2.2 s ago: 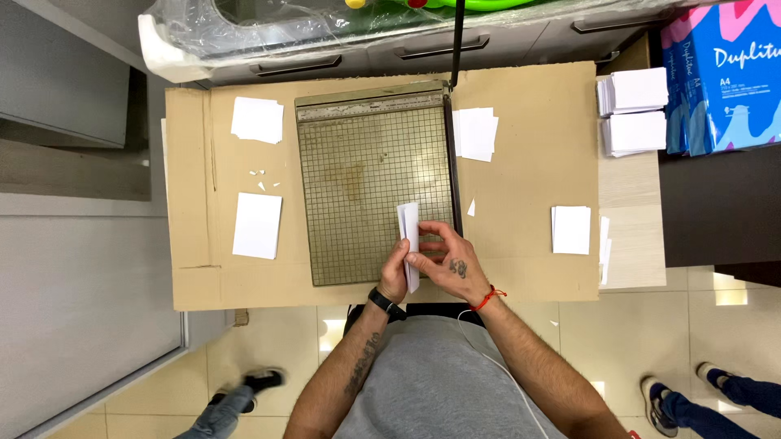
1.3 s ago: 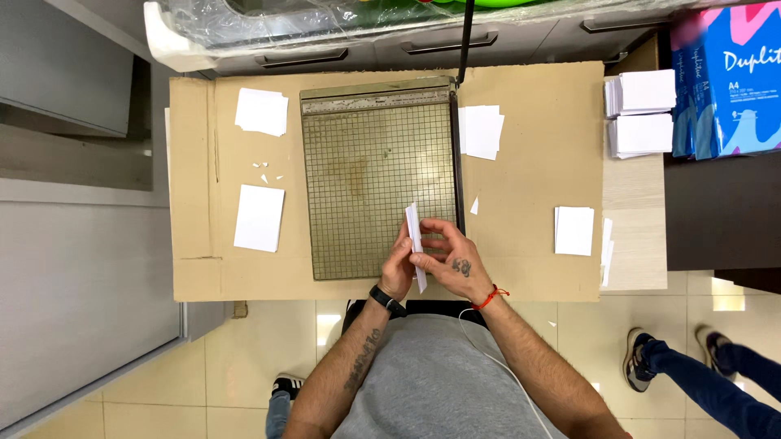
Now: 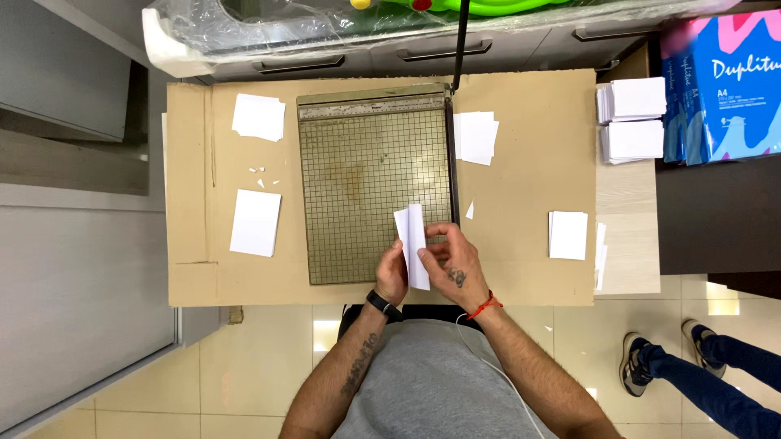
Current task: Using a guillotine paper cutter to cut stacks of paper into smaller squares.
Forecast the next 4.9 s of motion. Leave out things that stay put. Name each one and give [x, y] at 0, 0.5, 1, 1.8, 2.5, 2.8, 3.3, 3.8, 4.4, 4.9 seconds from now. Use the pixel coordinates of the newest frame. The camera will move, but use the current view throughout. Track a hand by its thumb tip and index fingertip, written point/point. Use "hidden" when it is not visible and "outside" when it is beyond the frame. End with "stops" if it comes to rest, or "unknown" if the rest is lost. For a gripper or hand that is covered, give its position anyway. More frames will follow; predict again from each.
thin stack of white paper sheets: [404, 241] [410, 244] [382, 244] [263, 302] [264, 294] [321, 276] [409, 226] [405, 223] [400, 209] [413, 221]
small batch of white paper sheets: [417, 244] [430, 244] [430, 241] [263, 222] [254, 228] stops
left hand: [399, 240]/[413, 220] [418, 248]/[436, 247] [384, 242]/[408, 229] [253, 300]/[278, 274] [253, 292]/[283, 273] [326, 285]/[348, 280] [382, 232]/[389, 223] [382, 228]/[387, 219] [398, 225]/[399, 220] [397, 225]/[403, 220]
right hand: [420, 250]/[429, 231] [413, 253]/[421, 235] [443, 241]/[468, 207] [282, 223]/[289, 222] [273, 251]/[262, 236] [328, 261]/[327, 257] [431, 227]/[433, 217] [424, 221]/[421, 214] [419, 220]/[420, 215] [427, 221]/[424, 217]

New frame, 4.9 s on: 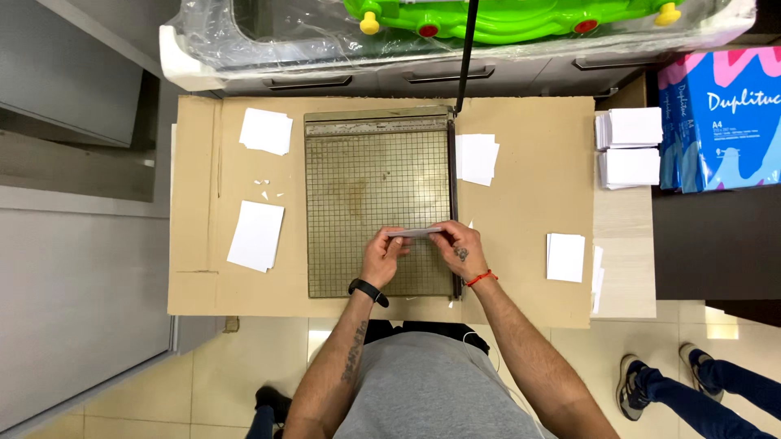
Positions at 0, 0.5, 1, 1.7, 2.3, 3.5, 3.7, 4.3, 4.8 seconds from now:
thin stack of white paper sheets: [416, 232] [422, 220] [411, 240] [450, 163] stops
left hand: [400, 235]/[406, 230] [412, 241]/[411, 247] [398, 256]/[397, 257] [430, 177]/[428, 150] [443, 171]/[442, 149] [443, 174]/[439, 155] stops
right hand: [430, 232]/[427, 228] [423, 235]/[424, 234] [461, 239]/[465, 236] [471, 183]/[472, 187] [465, 174]/[467, 183] [464, 181]/[465, 192] stops

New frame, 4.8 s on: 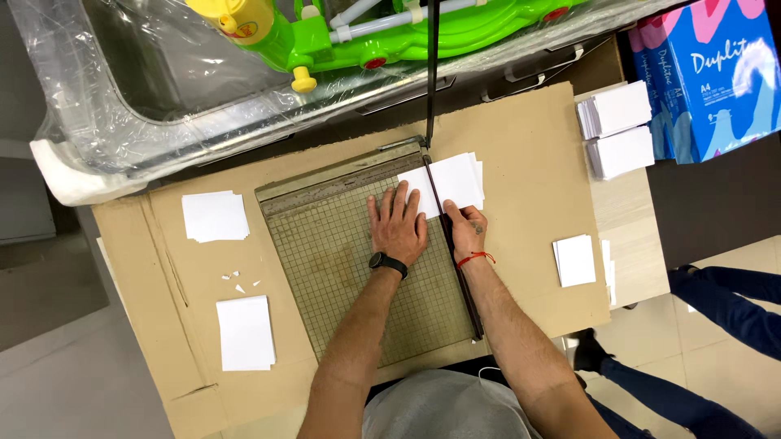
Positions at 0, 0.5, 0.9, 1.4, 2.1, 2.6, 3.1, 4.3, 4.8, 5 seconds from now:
black guillotine blade arm: [432, 71] [432, 71] [432, 71] outside [477, 215] [471, 242] [467, 238] [490, 66] outside [425, 128]
thin stack of white paper sheets: [437, 188] [434, 188] [431, 182] [426, 190] [430, 186] [420, 183] [417, 187] [420, 187] stops
left hand: [423, 212]/[416, 190] [420, 214]/[421, 188] [421, 207]/[419, 183] [425, 213]/[423, 180] [428, 206]/[425, 178] [429, 208]/[427, 180] [425, 214]/[424, 187] [425, 214]/[421, 185] [410, 217]/[404, 189] [410, 218]/[401, 187]
right hand: [446, 202]/[450, 213] [448, 205]/[447, 213] [495, 197]/[493, 191] outside [484, 286]/[525, 287] [505, 371]/[502, 339] [483, 363]/[491, 337] [535, 14]/outside outside outside

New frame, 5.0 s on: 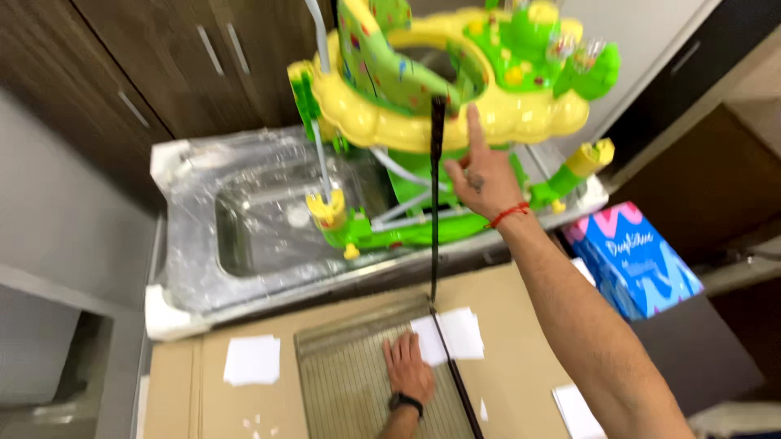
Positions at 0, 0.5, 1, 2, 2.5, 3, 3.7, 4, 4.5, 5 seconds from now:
pile of cut white paper squares: [463, 333] [463, 333] [468, 336] outside outside outside outside outside stops
left hand: [425, 362]/[417, 333] [419, 358]/[415, 338] [434, 356]/[420, 341] outside outside outside outside outside outside outside
right hand: [452, 166]/[468, 114] [440, 351]/[441, 350] [485, 352]/[488, 354] outside outside outside outside outside outside outside

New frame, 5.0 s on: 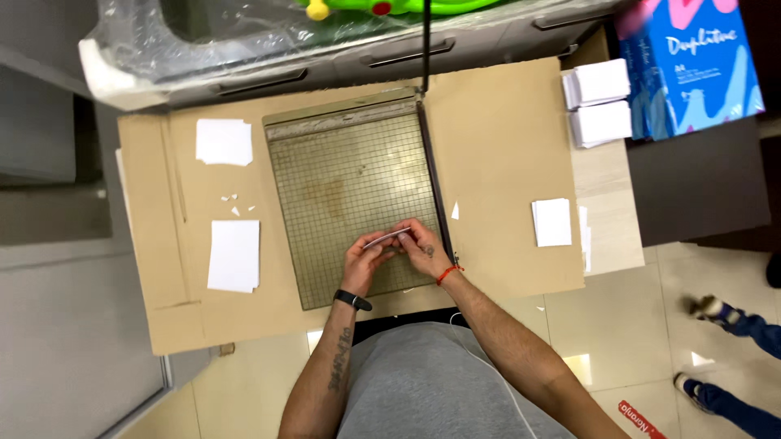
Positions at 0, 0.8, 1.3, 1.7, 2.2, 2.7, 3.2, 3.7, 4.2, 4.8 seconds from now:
pile of cut white paper squares: [387, 237] [402, 242] [546, 223] stops
left hand: [382, 243]/[384, 232] [389, 247]/[395, 238] [429, 257]/[430, 250] [445, 272]/[444, 267] [451, 283]/[450, 274] [394, 284]/[395, 274] [248, 311]/[240, 299] [242, 294]/[225, 277] [233, 299]/[227, 276] [230, 297]/[228, 276]
right hand: [397, 234]/[392, 227] [414, 243]/[413, 237] [547, 240]/[547, 238] [552, 237]/[570, 237] [518, 265]/[522, 255] [426, 241]/[425, 237] [261, 291]/[259, 277] [252, 288]/[245, 263] [251, 272]/[243, 251] [249, 274]/[240, 249]

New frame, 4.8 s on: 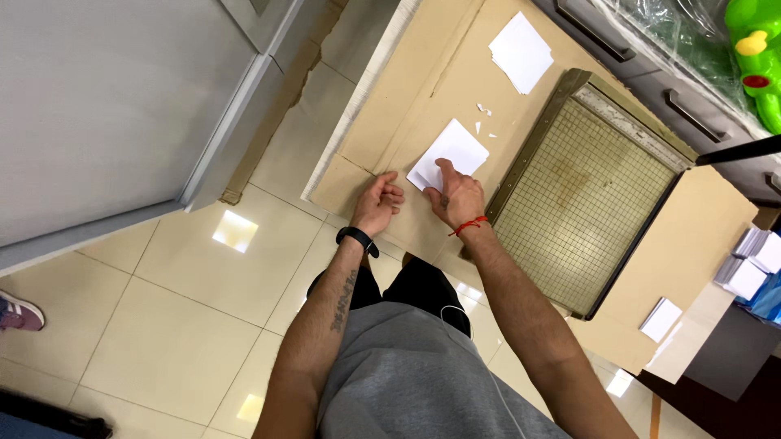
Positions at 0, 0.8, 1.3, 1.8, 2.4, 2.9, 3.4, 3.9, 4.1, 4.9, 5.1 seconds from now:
small batch of white paper sheets: [448, 156] [447, 154] [447, 155] [489, 202] [537, 253] [539, 251] [567, 267] [583, 254] [598, 262] [629, 230] [657, 212]
left hand: [388, 196]/[397, 175] [396, 198]/[402, 170] [398, 200]/[401, 171] [450, 200]/[430, 154] [510, 239]/[521, 235] [513, 239]/[520, 233] [536, 247]/[523, 256] [569, 247]/[543, 233] [586, 253]/[562, 246] [601, 222]/[587, 226] [628, 207]/[632, 187]
right hand: [428, 192]/[438, 164] [423, 192]/[437, 161] [430, 190]/[440, 163] [514, 216]/[516, 207] [542, 264]/[548, 256] [546, 261]/[549, 256] [583, 275]/[581, 270] [605, 271]/[598, 267] [597, 271]/[591, 270] [627, 240]/[622, 243] [648, 226]/[645, 229]

